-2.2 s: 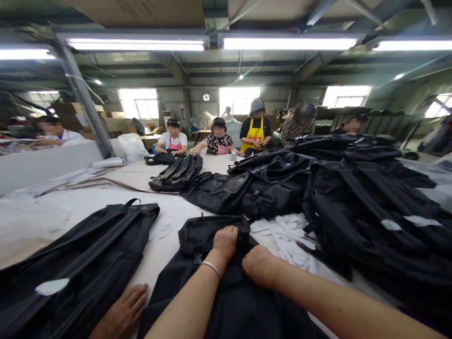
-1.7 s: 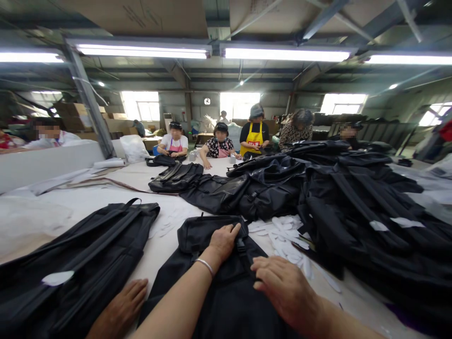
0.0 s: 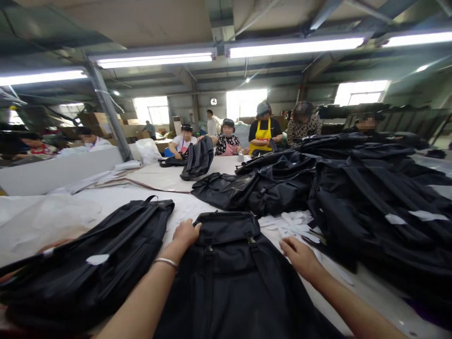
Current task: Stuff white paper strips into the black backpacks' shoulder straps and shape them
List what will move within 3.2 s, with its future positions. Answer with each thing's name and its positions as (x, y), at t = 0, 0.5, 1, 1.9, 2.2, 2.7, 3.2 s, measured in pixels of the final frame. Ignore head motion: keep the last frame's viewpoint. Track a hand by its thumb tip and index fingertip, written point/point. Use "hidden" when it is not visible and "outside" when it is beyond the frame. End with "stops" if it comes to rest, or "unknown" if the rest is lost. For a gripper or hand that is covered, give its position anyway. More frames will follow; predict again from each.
black backpack: (234, 281) (229, 269) (224, 256) (230, 258) (230, 258) (230, 254) (230, 266)
left hand: (202, 224)/(199, 224) (196, 240)/(194, 247) (219, 226)/(215, 217) (200, 218)/(196, 220) (202, 215)/(200, 224) (197, 228)/(197, 232) (202, 243)/(196, 242)
right hand: (281, 243)/(281, 249) (251, 222)/(254, 226) (223, 229)/(222, 218) (246, 213)/(248, 218) (246, 213)/(248, 219) (255, 231)/(254, 234) (254, 229)/(256, 237)

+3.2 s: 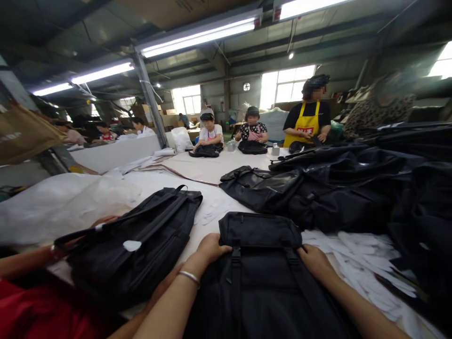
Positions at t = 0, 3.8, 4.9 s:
black backpack: (263, 285) (270, 298) (261, 260)
left hand: (231, 249)/(223, 245) (206, 287)/(199, 275) (226, 220)/(230, 219)

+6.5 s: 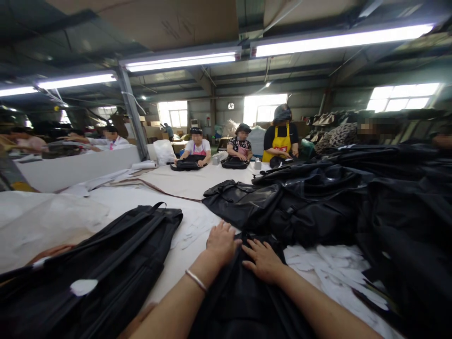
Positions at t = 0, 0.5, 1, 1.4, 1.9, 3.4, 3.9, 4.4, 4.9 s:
black backpack: (246, 294) outside outside outside outside outside outside outside outside
left hand: (239, 245)/(234, 236) (242, 284)/(233, 253) outside unknown
right hand: (243, 263)/(242, 247) (263, 282)/(265, 257) (267, 282)/(269, 259) (247, 328)/(241, 309) outside outside outside outside outside

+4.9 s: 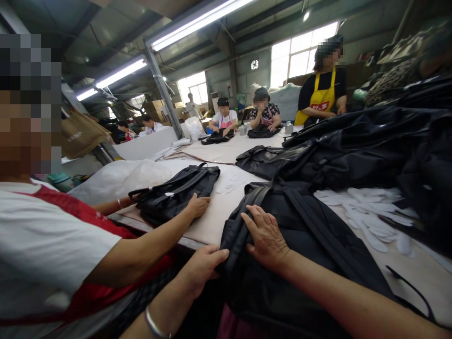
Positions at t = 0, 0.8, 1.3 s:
left hand: (232, 252)/(233, 259) (229, 266)/(238, 256) (242, 250)/(238, 254)
right hand: (247, 242)/(241, 217) (249, 238)/(240, 227) (249, 239)/(240, 225)

